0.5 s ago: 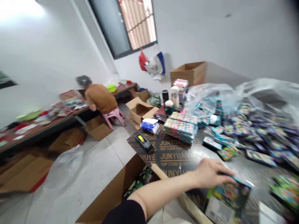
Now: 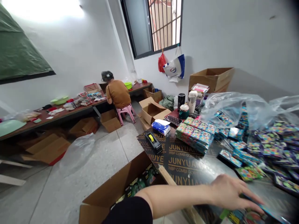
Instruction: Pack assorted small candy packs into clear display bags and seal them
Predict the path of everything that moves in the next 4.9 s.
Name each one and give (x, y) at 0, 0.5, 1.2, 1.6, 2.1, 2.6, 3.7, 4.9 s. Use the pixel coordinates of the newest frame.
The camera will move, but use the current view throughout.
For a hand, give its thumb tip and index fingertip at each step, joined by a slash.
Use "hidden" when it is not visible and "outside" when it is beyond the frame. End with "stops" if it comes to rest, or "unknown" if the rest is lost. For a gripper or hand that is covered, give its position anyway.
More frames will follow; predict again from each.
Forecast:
clear display bag filled with candy: (250, 215) outside outside outside outside outside (193, 149) (202, 151)
left hand: (265, 215)/(265, 201) (266, 212)/(266, 204) (273, 214)/(272, 212) (273, 217)/(275, 220) (262, 212)/(266, 215) (269, 222)/(263, 213) (214, 179)/(215, 170) outside

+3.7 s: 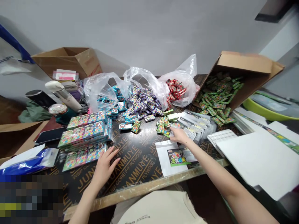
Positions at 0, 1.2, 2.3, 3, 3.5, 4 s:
clear display bag with printed label: hidden (141, 161) (131, 168) (128, 174) (133, 175) (137, 164)
left hand: (119, 159)/(119, 151) (141, 167)/(148, 153) (131, 157)/(136, 154) (133, 165)/(141, 155) (139, 165)/(140, 162) (135, 156)/(136, 160)

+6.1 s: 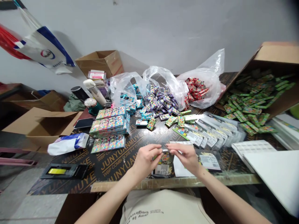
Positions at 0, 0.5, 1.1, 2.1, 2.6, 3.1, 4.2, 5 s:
clear display bag with printed label: (163, 163) (142, 148) (138, 152) (141, 163) (137, 159) (139, 157) (141, 151) (141, 156)
blue candy pack: (142, 123) (142, 123) (136, 124) (160, 141) (163, 143) (160, 150) (164, 147) (161, 150)
left hand: (163, 155)/(166, 154) (127, 142)/(124, 140) (132, 152)/(130, 146) (150, 158)/(148, 136) (150, 165)/(150, 145) (149, 162)/(145, 140) (149, 160)/(146, 132) (153, 163)/(157, 147)
right hand: (171, 152)/(167, 149) (158, 154)/(156, 146) (140, 129)/(138, 123) (161, 152)/(160, 134) (163, 153)/(165, 137) (163, 159)/(161, 143) (167, 155)/(163, 138) (163, 160)/(160, 144)

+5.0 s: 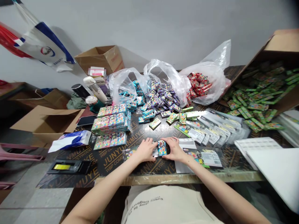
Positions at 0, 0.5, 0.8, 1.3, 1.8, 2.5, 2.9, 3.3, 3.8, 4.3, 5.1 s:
clear display bag with printed label: (143, 154) (142, 152) (143, 151) (143, 151) (139, 153) (138, 154) (136, 152) (138, 151) (138, 147) (137, 144) (143, 153)
blue candy pack: (162, 148) (162, 148) (163, 147) (163, 148) (165, 145) (166, 145) (165, 140) (161, 149) (154, 142) hidden hidden
purple candy pack: (166, 114) (166, 114) (166, 114) (166, 114) (166, 114) (166, 114) (166, 114) (166, 114) (166, 114) (166, 114) (153, 131)
left hand: (154, 160)/(158, 144) (154, 158)/(157, 138) (153, 157)/(155, 135) (155, 156)/(154, 133) (152, 159)/(150, 138) (153, 154)/(151, 141) (150, 154)/(147, 139) (152, 157)/(154, 140) (151, 151)/(150, 136) (152, 145)/(148, 133) (150, 131)/(150, 129)
right hand: (164, 158)/(161, 141) (164, 157)/(161, 144) (167, 156)/(163, 141) (166, 156)/(159, 143) (164, 152)/(162, 139) (160, 152)/(158, 142) (165, 147)/(164, 132) (163, 157)/(156, 143) (159, 148)/(157, 135) (152, 145)/(148, 133) (152, 134)/(150, 122)

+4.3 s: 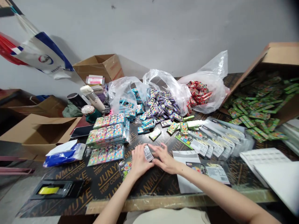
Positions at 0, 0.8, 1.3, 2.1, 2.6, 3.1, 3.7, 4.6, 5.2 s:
clear display bag with printed label: (137, 160) (144, 171) (144, 171) (148, 168) (152, 165) (150, 170) (146, 179) stops
purple candy pack: (166, 123) (154, 144) (161, 165) (166, 162) hidden hidden hidden hidden hidden
red candy pack: hidden hidden hidden hidden hidden (201, 100) (170, 139) (162, 158) (165, 165)
left hand: (153, 160)/(149, 146) (151, 146)/(151, 142) (160, 158)/(157, 144) (153, 176)/(150, 150) (152, 172)/(154, 153) unknown
right hand: (153, 162)/(149, 148) (154, 149)/(151, 136) (166, 181)/(160, 153) (169, 177)/(168, 151) (188, 114)/(190, 106) (192, 107)/(198, 96) (174, 133)/(171, 126) (166, 161)/(164, 146) (168, 179)/(167, 154)

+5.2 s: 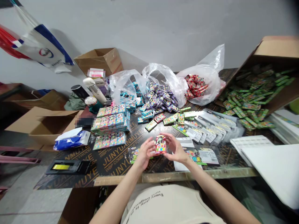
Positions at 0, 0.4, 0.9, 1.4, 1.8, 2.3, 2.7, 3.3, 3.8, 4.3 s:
clear display bag with printed label: (142, 156) (147, 151) (149, 150) (149, 145) (148, 144) (144, 153) (142, 154) (144, 154) (138, 156) (136, 157)
red candy pack: (161, 144) (170, 141) (167, 147) (164, 138) (163, 136) (159, 151) (158, 150) hidden hidden hidden
green candy pack: (170, 120) (170, 120) (170, 120) (170, 120) (170, 120) (168, 121) (161, 135) (160, 134) (160, 131) (157, 150)
left hand: (158, 146)/(155, 137) (160, 157)/(155, 137) (153, 158)/(150, 135) (154, 154)/(148, 131) (153, 151)/(145, 131) (151, 162)/(151, 142) (154, 158)/(150, 141) (152, 160)/(148, 144) (152, 149)/(147, 140) (154, 146)/(155, 147)
right hand: (164, 154)/(163, 135) (170, 149)/(169, 134) (169, 157)/(167, 137) (168, 149)/(173, 128) (168, 142)/(172, 128) (171, 123)/(168, 115) (162, 141)/(162, 134) (156, 147)/(154, 148) (159, 138)/(159, 128) (161, 158)/(157, 139)

